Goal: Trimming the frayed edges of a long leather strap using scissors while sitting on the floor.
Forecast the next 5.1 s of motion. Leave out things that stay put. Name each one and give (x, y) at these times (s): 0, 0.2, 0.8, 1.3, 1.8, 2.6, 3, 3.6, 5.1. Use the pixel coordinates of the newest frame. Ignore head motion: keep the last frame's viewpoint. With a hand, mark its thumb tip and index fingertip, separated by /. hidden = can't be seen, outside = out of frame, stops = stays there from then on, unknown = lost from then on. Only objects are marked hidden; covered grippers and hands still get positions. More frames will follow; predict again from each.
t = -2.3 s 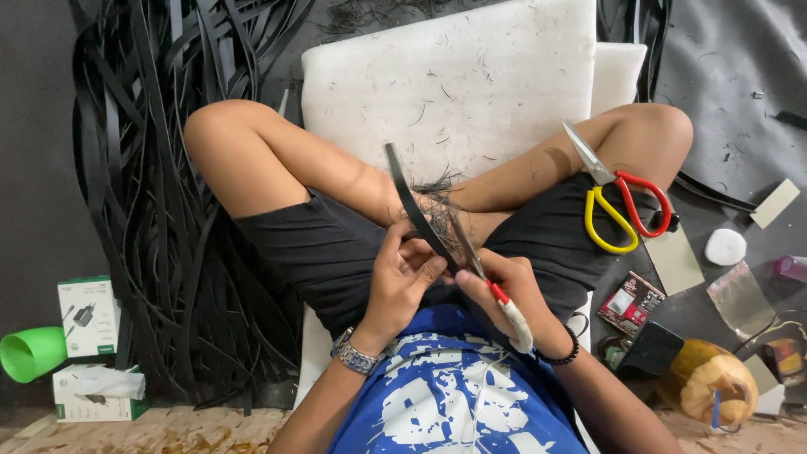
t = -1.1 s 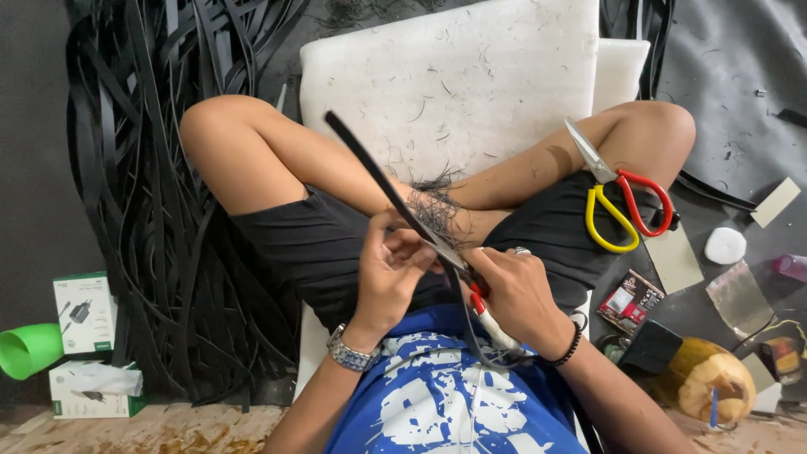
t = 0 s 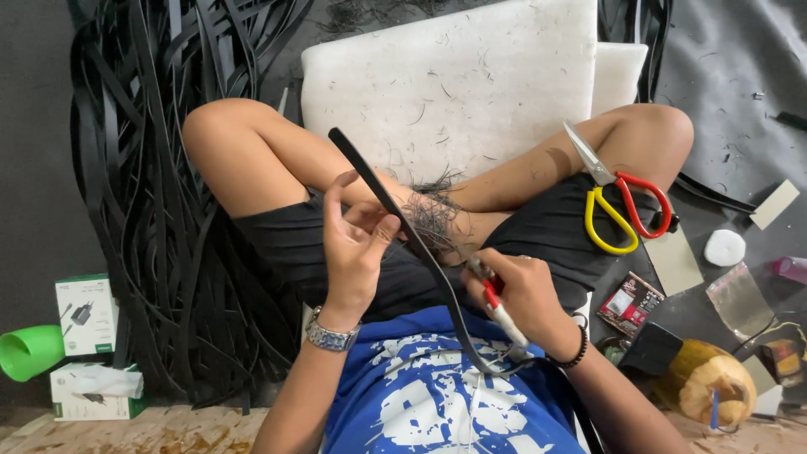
long black leather strap: (435, 270) (450, 287) (449, 303) (453, 317) (449, 324) (449, 330) (449, 332) (448, 335) (450, 342)
red and white handled scissors: (487, 290) (469, 286) (467, 282) (480, 277) (479, 284) (469, 283) (470, 282) (471, 278) (470, 273)
left hand: (398, 216)/(356, 172) (412, 226)/(367, 182) (422, 239)/(380, 195) (433, 249)/(395, 204) (418, 235)/(409, 205) (412, 237)/(392, 210) (424, 244)/(373, 190) (434, 251)/(386, 194) (452, 265)/(416, 204)
right hand: (468, 278)/(477, 270) (455, 285)/(466, 277) (454, 279)/(471, 277) (455, 266)/(466, 276) (446, 279)/(459, 289) (462, 284)/(469, 278) (457, 283)/(470, 277) (461, 281)/(472, 276) (467, 269)/(478, 265)

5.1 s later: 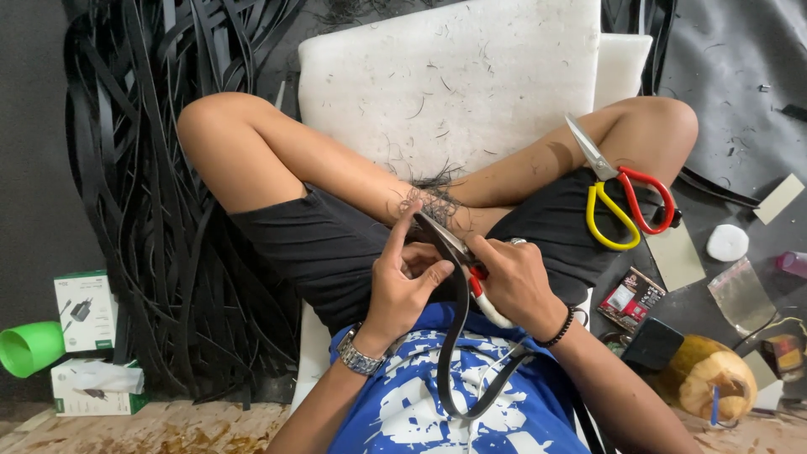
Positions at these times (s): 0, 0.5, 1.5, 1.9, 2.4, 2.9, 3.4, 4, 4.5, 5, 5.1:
long black leather strap: (451, 340) (442, 341) (442, 312) (441, 319) (450, 269) (434, 246) (441, 243) (441, 256) (442, 264) stops
red and white handled scissors: (472, 271) (512, 245) (553, 245) stops
left hand: (453, 262)/(416, 200) (435, 254)/(389, 193) (390, 217)/(379, 216) (410, 222)/(402, 214) (373, 195)/(375, 164) (345, 184)/(347, 149) (364, 201)/(357, 180) (371, 207)/(368, 194) (386, 216)/(383, 197) (396, 219)/(396, 194) (389, 207)/(387, 189)
right hand: (468, 265)/(478, 262) (508, 256)/(521, 234) (458, 291)/(433, 259) (455, 286)/(433, 278) (446, 289)/(443, 271) (454, 276)/(451, 248) (474, 275)/(472, 252) (476, 285)/(474, 272) (468, 290)/(468, 279) (464, 287)/(463, 274) (463, 288)/(460, 275)

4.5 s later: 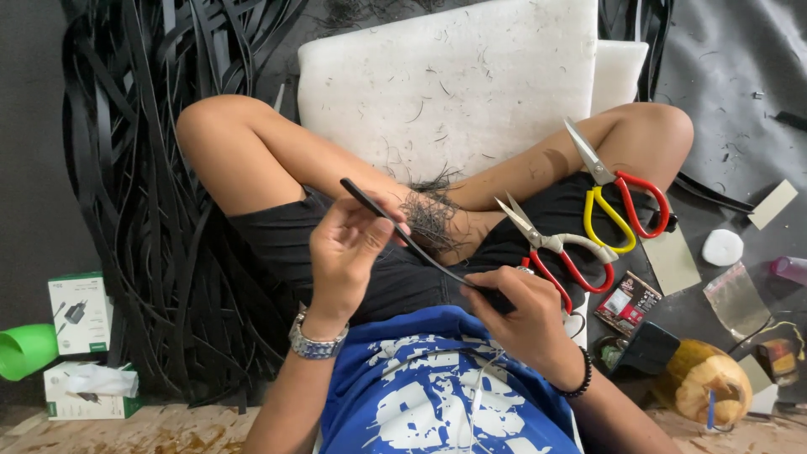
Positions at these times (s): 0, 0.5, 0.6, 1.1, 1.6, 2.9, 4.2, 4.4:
long black leather strap: (441, 267) (444, 265) (444, 266) (405, 216) (447, 163) (395, 129) (426, 114) (432, 116)
red and white handled scissors: (551, 250) (551, 250) (551, 250) (551, 250) (551, 250) (551, 250) (506, 287) (476, 295)
left hand: (387, 219)/(385, 200) (396, 222)/(397, 197) (390, 210)/(388, 192) (300, 101)/(298, 113) (317, 37)/(326, 58) (355, 46)/(389, 69) (417, 247)/(389, 195) (421, 252)/(390, 196)
right hand: (467, 293)/(467, 282) (463, 291)/(462, 277) (463, 291)/(459, 279) (484, 285)/(466, 283) (498, 256)/(493, 247) (451, 257)/(446, 247) (486, 300)/(493, 255) (456, 306)/(460, 271)

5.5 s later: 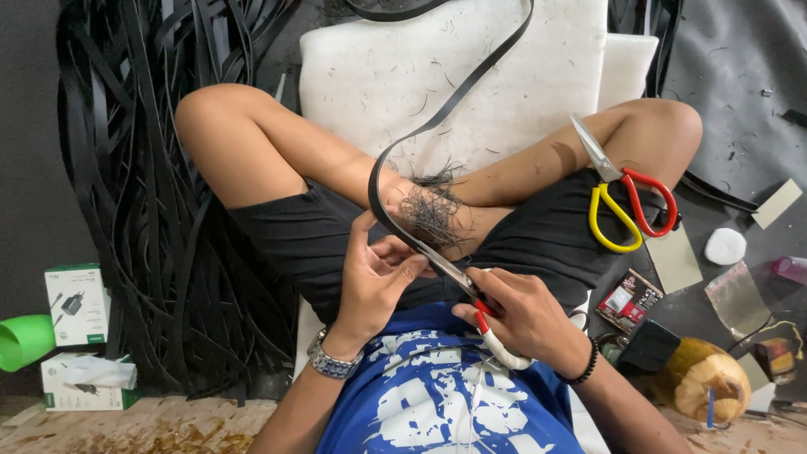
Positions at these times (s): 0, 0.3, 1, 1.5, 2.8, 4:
long black leather strap: (435, 122) (437, 122) (442, 130) (442, 132) (435, 121) (448, 132)
left hand: (423, 257)/(393, 205) (423, 259)/(393, 204) (437, 278)/(415, 216) (444, 280)/(419, 215) (424, 262)/(395, 207) (440, 277)/(413, 211)

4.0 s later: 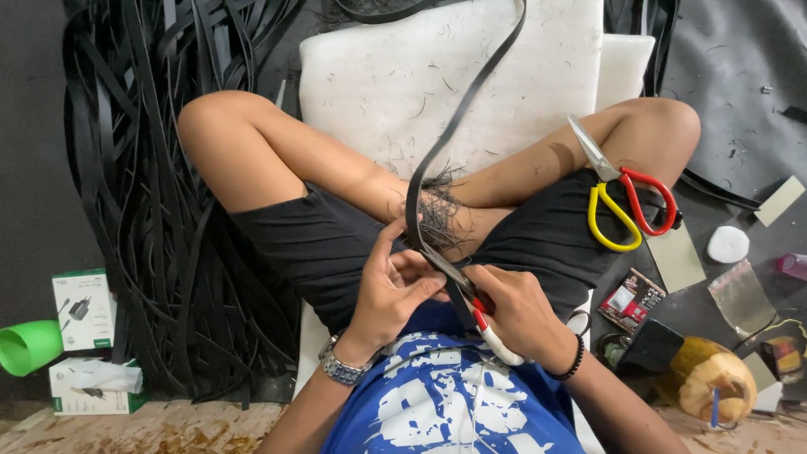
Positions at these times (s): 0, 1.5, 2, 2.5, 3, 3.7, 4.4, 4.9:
long black leather strap: (446, 134) (414, 121) (428, 123) (438, 126) (436, 123) (402, 111) (414, 121) (428, 123)
red and white handled scissors: (473, 298) (475, 302) (478, 299) (479, 297) (494, 296) (498, 302) (480, 298) (489, 295)
left hand: (441, 278)/(413, 213) (423, 248)/(372, 195) (431, 258)/(384, 202) (439, 266)/(397, 205) (446, 269)/(405, 205) (407, 229)/(365, 170) (418, 245)/(380, 190) (432, 259)/(395, 199)
right hand: (459, 302)/(464, 288) (459, 299)/(471, 295) (464, 299)/(474, 292) (460, 293)/(474, 287) (462, 291)/(471, 299) (467, 302)/(471, 293) (463, 290)/(470, 282) (464, 281)/(476, 281)

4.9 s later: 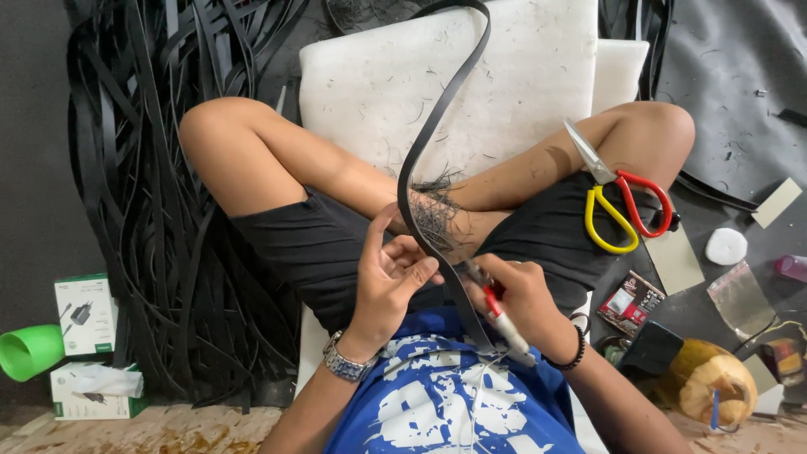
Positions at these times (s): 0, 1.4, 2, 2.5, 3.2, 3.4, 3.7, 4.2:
long black leather strap: (427, 129) (421, 131) (431, 134) (409, 137) (429, 141) (404, 142) (409, 146) (413, 149)
red and white handled scissors: (489, 298) (480, 300) (488, 296) (534, 293) (519, 293) (503, 300) (481, 302) (482, 302)
left hand: (432, 261)/(396, 203) (419, 249)/(398, 205) (426, 257)/(407, 211) (417, 233)/(394, 193) (435, 239)/(425, 202) (415, 235)/(400, 204) (425, 248)/(403, 220) (425, 252)/(407, 224)
right hand: (464, 283)/(476, 283) (463, 296)/(471, 292) (461, 286)/(471, 282) (504, 298)/(501, 289) (487, 289)/(492, 305) (481, 296)/(486, 279) (464, 299)/(467, 285) (470, 296)/(475, 289)

